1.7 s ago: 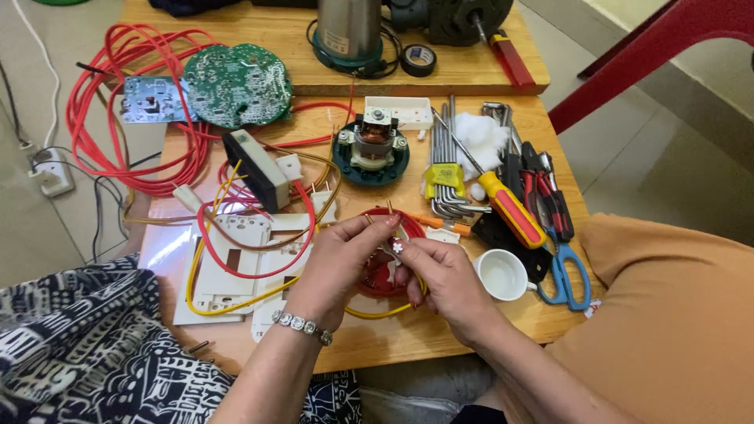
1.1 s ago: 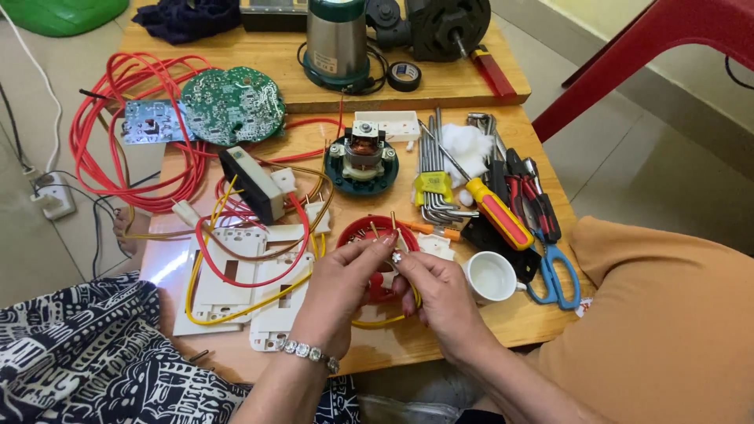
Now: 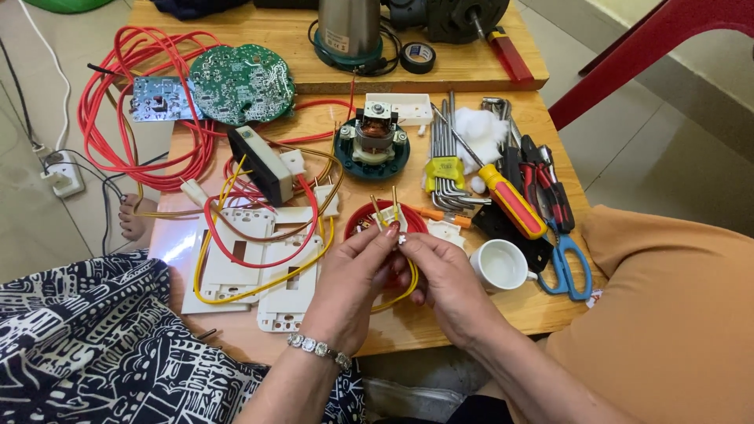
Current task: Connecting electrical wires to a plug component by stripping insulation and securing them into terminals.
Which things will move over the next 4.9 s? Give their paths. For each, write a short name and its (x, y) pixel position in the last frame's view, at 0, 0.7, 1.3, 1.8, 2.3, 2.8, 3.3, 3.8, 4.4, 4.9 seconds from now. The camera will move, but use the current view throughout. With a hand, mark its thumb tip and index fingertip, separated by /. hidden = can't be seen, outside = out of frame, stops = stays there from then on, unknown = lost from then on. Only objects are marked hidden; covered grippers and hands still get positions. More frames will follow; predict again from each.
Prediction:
two-pin plug with yellow wires: (388, 217) (409, 231) (406, 234) (404, 237) (398, 242) (359, 208) (364, 211) (364, 208) (368, 207) (385, 212)
left hand: (391, 231)/(403, 239) (399, 241)/(407, 235) (395, 241)/(402, 240) (399, 242)/(407, 246) (408, 251)/(400, 258) (367, 208)/(361, 223) (368, 209)/(367, 216) (371, 206)/(372, 210) (374, 207)/(378, 213) (402, 213)/(398, 220)
right hand: (405, 239)/(391, 253) (427, 209)/(427, 203) (420, 218)/(421, 218) (415, 222)/(417, 220) (411, 226)/(411, 223) (390, 249)/(398, 229) (397, 253)/(388, 231) (395, 253)/(389, 223) (396, 254)/(394, 228) (397, 239)/(388, 234)

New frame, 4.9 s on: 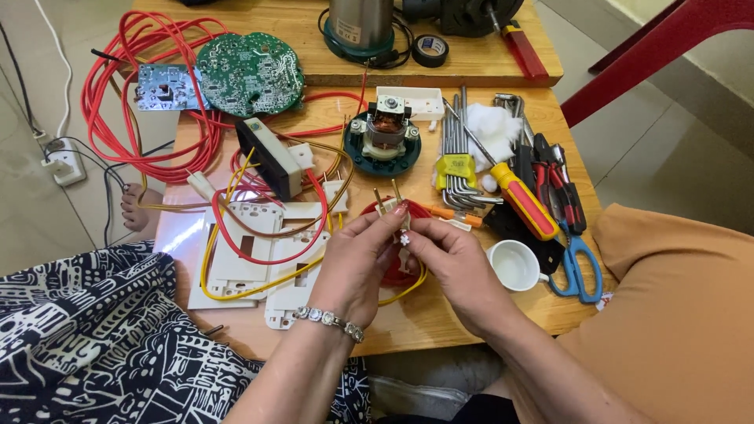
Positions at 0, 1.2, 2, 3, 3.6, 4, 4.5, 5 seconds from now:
two-pin plug with yellow wires: (391, 208) (399, 211) (403, 212) (349, 235) (343, 241) (345, 238) (368, 224) (385, 223)
left hand: (409, 209)/(404, 216) (383, 202)/(385, 202) (397, 212)/(393, 204) (344, 231)/(351, 235) (342, 236)/(333, 240) (347, 238)/(338, 237) (371, 222)/(364, 220) (375, 215)/(374, 219)
right hand: (403, 236)/(394, 230) (410, 232)/(400, 229) (410, 230)/(404, 232) (413, 238)/(410, 238) (384, 254)/(377, 246) (387, 253)/(384, 248) (403, 249)/(400, 233) (402, 241)/(403, 208)

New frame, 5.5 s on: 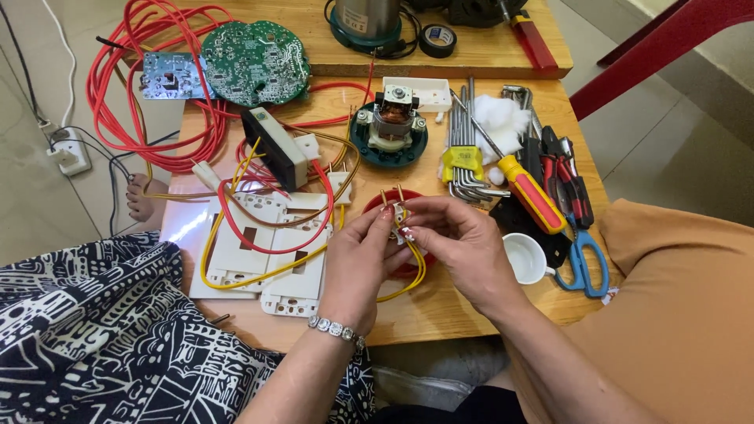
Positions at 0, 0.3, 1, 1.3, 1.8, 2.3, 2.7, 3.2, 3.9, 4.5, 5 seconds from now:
two-pin plug with yellow wires: (397, 216) (399, 216) (398, 210) (402, 209) (412, 212) (410, 215) (414, 214) (407, 213) (396, 223) (375, 215) (387, 217)
left hand: (386, 211)/(389, 210) (388, 212)/(393, 208) (388, 208)/(389, 206) (392, 207)/(389, 202) (401, 210)/(400, 197) (399, 210)/(396, 200) (405, 212)/(404, 199) (396, 215)/(400, 207) (404, 219)/(399, 209) (374, 200)/(366, 197) (392, 208)/(384, 201)
right hand: (405, 234)/(407, 203) (402, 236)/(406, 205) (403, 235)/(407, 204) (402, 236)/(415, 196) (409, 231)/(423, 194) (409, 238)/(410, 216) (410, 235)/(406, 232) (408, 232)/(405, 239) (401, 249)/(404, 259) (396, 235)/(395, 237) (396, 233)/(391, 231)

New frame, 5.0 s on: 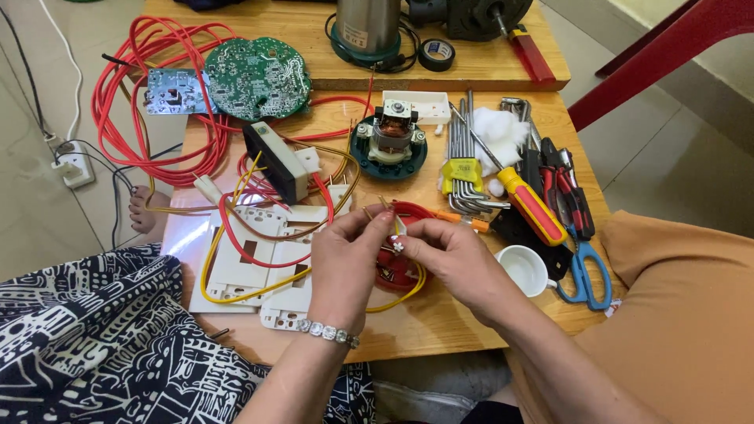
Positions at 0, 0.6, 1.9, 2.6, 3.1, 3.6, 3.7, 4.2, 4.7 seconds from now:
two-pin plug with yellow wires: (386, 226) (396, 219) (388, 230) (383, 228) (370, 228) (384, 233) stops
left hand: (392, 218)/(384, 210) (400, 205)/(393, 201) (384, 220)/(395, 231) (394, 228)/(397, 235) (374, 223)/(374, 231) (389, 232)/(390, 239) stops
right hand: (396, 242)/(391, 241) (403, 233)/(397, 234) (390, 246)/(386, 254) (383, 251)/(385, 249) (476, 225)/(470, 222) (486, 237)/(478, 233) (484, 236)/(472, 231) (494, 237)/(480, 235) (478, 245)/(478, 237)

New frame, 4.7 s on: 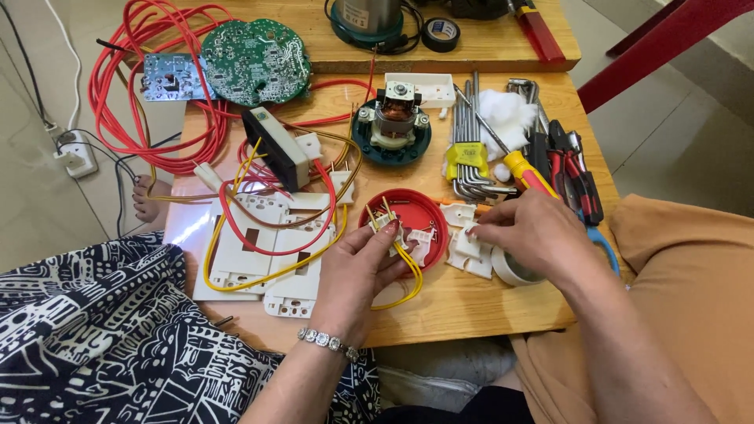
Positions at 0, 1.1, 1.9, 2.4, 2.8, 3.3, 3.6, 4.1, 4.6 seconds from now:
two-pin plug with yellow wires: (384, 223) (384, 224) (348, 229) (349, 230) (353, 232) stops
left hand: (393, 225)/(391, 230) (392, 228)/(390, 231) (354, 235)/(350, 228) (358, 242)/(368, 239) (361, 242)/(371, 238) stops
right hand: (480, 234)/(481, 226) (499, 215)/(489, 195) (482, 229)/(475, 222) (472, 262)/(474, 230) (469, 255)/(477, 229) (514, 218)/(504, 206) (516, 218)/(503, 208) (515, 217)/(504, 203) (511, 213)/(506, 203)

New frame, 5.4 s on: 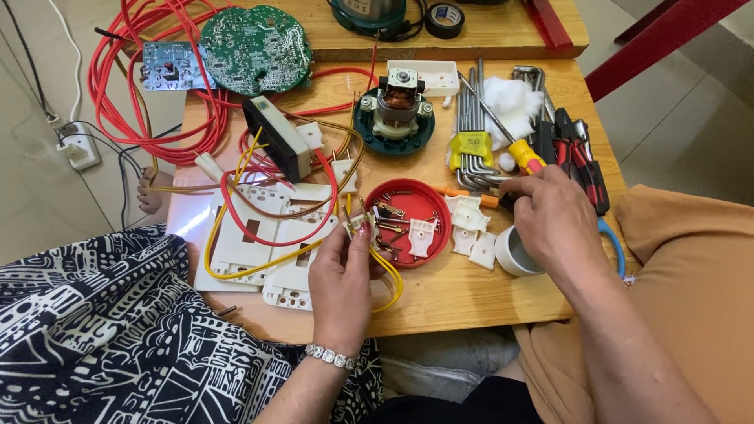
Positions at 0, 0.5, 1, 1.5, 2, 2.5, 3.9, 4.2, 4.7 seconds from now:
hex key set in yellow holder: (471, 145) (470, 145) (465, 147) (466, 147) (454, 156) (470, 132) (472, 125) stops
yellow and red screwdriver: (528, 159) (523, 151) (517, 146) (519, 148) (511, 148) (525, 129) (526, 147) stops
small white cup: (521, 251) (521, 251) (521, 251) (521, 251) (521, 251) (521, 251) (517, 252) (515, 248) (514, 237)
thin orange tool: (470, 196) (470, 196) (467, 198) (472, 198) (480, 221) stops
white rectangular plastic box: (423, 78) (423, 78) (423, 78) (423, 78) (405, 75) stops
right hand: (529, 201)/(508, 190) (493, 189)/(499, 172) (485, 186)/(500, 172) (488, 189)/(495, 173) (481, 196)/(487, 186) (492, 172)/(494, 158) (521, 231)/(513, 229) (523, 228)/(516, 223) (530, 218)/(530, 217)

